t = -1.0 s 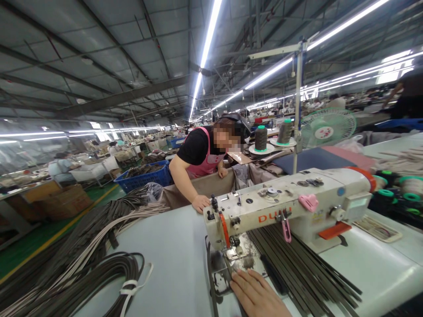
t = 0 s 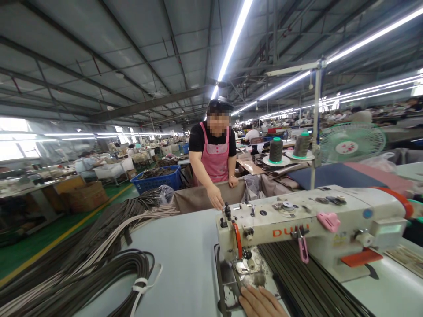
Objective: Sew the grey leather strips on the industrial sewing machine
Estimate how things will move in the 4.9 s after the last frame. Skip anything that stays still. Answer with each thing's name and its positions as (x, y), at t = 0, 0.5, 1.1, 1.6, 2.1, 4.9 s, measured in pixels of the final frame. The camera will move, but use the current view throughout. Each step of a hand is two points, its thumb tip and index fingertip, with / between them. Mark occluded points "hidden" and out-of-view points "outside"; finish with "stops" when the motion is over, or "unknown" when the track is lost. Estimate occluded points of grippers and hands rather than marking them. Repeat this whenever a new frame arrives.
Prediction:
grey leather strip: hidden hidden (225, 303) outside outside (222, 316)
black-handled screwdriver: (284, 292) (284, 292) (284, 292) (273, 285) (279, 287) hidden

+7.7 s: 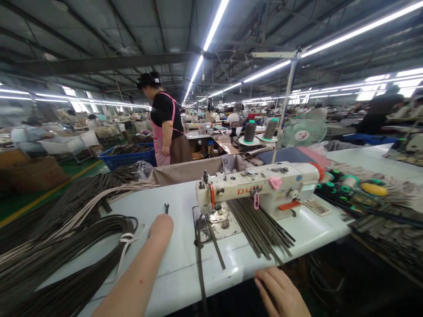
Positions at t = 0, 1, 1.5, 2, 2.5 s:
small black wrench: (167, 210) (280, 252) (270, 194) (255, 160) (234, 171)
left hand: (172, 217)/(170, 218) (205, 281)/(206, 285) (179, 246)/(181, 238) unknown
right hand: (261, 278)/(253, 274) (278, 266)/(275, 263) (276, 198)/(272, 202) (257, 159)/(255, 160) (237, 168)/(238, 171)

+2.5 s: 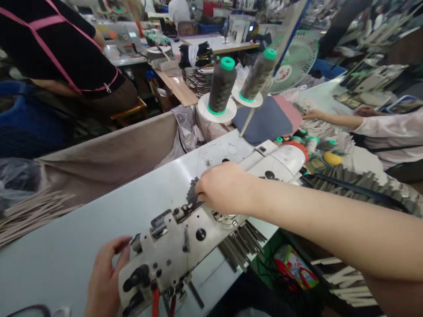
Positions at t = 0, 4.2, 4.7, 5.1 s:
left hand: (129, 249)/(131, 240) (161, 218)/(186, 211) stops
right hand: (202, 196)/(205, 195) (193, 198)/(194, 203) (205, 205)/(208, 209) (205, 210)/(204, 213)

